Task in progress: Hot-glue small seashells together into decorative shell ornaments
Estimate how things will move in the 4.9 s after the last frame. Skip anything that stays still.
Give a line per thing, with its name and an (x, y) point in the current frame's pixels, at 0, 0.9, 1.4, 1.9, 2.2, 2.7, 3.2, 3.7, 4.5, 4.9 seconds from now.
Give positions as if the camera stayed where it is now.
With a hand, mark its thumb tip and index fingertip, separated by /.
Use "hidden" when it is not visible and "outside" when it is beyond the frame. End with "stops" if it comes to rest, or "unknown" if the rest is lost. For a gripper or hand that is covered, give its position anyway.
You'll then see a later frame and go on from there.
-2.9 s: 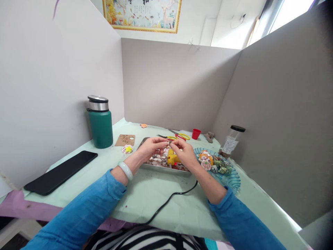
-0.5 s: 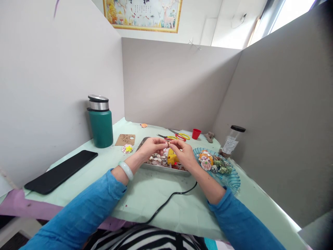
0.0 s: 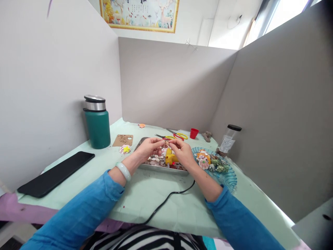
small brownish shell ornament: (167, 142) (167, 143) (168, 144) (167, 145) (168, 144) (168, 145) (174, 139) (207, 144) (208, 152) hidden
right hand: (170, 144)/(168, 144) (172, 145)/(168, 145) (171, 145)/(169, 146) (171, 145)/(169, 146) (172, 145)/(171, 147) (172, 146)/(169, 147) (179, 141)/(177, 143) (213, 145)/(211, 145) (209, 151)/(207, 151) (217, 153)/(216, 154)

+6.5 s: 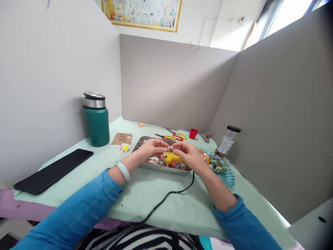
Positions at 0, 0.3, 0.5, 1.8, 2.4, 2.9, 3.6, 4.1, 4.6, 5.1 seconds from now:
speckled shell cluster ornament: (170, 149) (170, 148) (169, 148) (169, 148) (169, 149) (169, 149) (170, 147) (180, 142) (214, 155) (214, 156)
right hand: (174, 150)/(172, 147) (172, 151)/(170, 148) (171, 151)/(170, 147) (172, 150)/(170, 149) (172, 150)/(169, 149) (173, 150)/(169, 150) (173, 150)/(170, 146) (185, 145)/(182, 142) (217, 156)/(215, 155) (217, 158)/(216, 156)

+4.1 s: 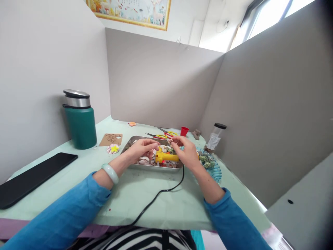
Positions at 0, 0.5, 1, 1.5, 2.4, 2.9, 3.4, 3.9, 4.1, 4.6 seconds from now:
yellow hot glue gun: (163, 156) (163, 156) (163, 156) (163, 156) (163, 156) (163, 156) (163, 156) (163, 157) (163, 157) (174, 139)
speckled shell cluster ornament: (170, 141) (203, 152) (203, 153) (205, 153) hidden hidden hidden hidden hidden hidden
left hand: (158, 145)/(160, 146) (159, 145)/(159, 146) (159, 146)/(159, 147) (159, 146)/(159, 148) (139, 144)/(144, 145) (139, 159)/(141, 158) (142, 150)/(145, 150) (146, 149)/(150, 148) (148, 150)/(149, 148) (148, 152)/(148, 150)
right hand: (175, 143)/(172, 140) (206, 153)/(204, 151) (206, 154)/(205, 153) (208, 154)/(206, 151) (177, 147)/(175, 150) (177, 147)/(176, 151) (175, 148)/(174, 151) (166, 160)/(165, 154) (167, 160)/(167, 156) (172, 145)/(172, 140)

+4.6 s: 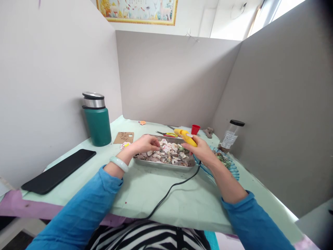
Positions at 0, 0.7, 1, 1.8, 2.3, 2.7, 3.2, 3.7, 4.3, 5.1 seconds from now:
yellow hot glue gun: (186, 137) (189, 135) (189, 135) (191, 134) (191, 134) (190, 133) (181, 131) (181, 131) (182, 131) (185, 129)
left hand: (159, 149)/(159, 148) (163, 147)/(167, 148) (164, 150)/(165, 151) (164, 150)/(165, 151) (163, 150)/(165, 151) (170, 141)/(170, 139) (170, 138)/(169, 139) (169, 140)/(170, 141) (171, 143)/(169, 143) (170, 142)/(168, 143)
right hand: (184, 143)/(184, 138) (186, 142)/(187, 140) (186, 141)/(188, 140) (187, 141)/(188, 138) (187, 141)/(188, 138) (186, 140)/(188, 143) (175, 138)/(177, 140) (174, 142)/(176, 142) (176, 142)/(178, 142) (179, 140)/(180, 139)

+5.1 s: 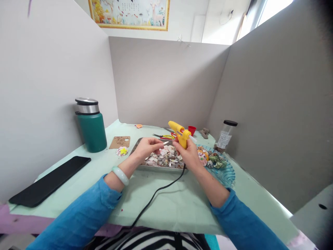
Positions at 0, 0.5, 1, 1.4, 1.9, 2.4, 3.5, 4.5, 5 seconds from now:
yellow hot glue gun: (180, 132) (182, 140) (177, 144) (178, 143) (179, 143) (180, 142) (175, 145) (178, 143) (175, 146)
small white seashell: (166, 143) (159, 135) stops
left hand: (165, 145)/(163, 146) (158, 138)/(156, 139) stops
right hand: (174, 142)/(175, 142) (175, 147)/(172, 148) (170, 151)/(170, 151) (171, 150)/(170, 150) (172, 149)/(171, 150) (172, 148)/(171, 148) (170, 152)/(170, 151) stops

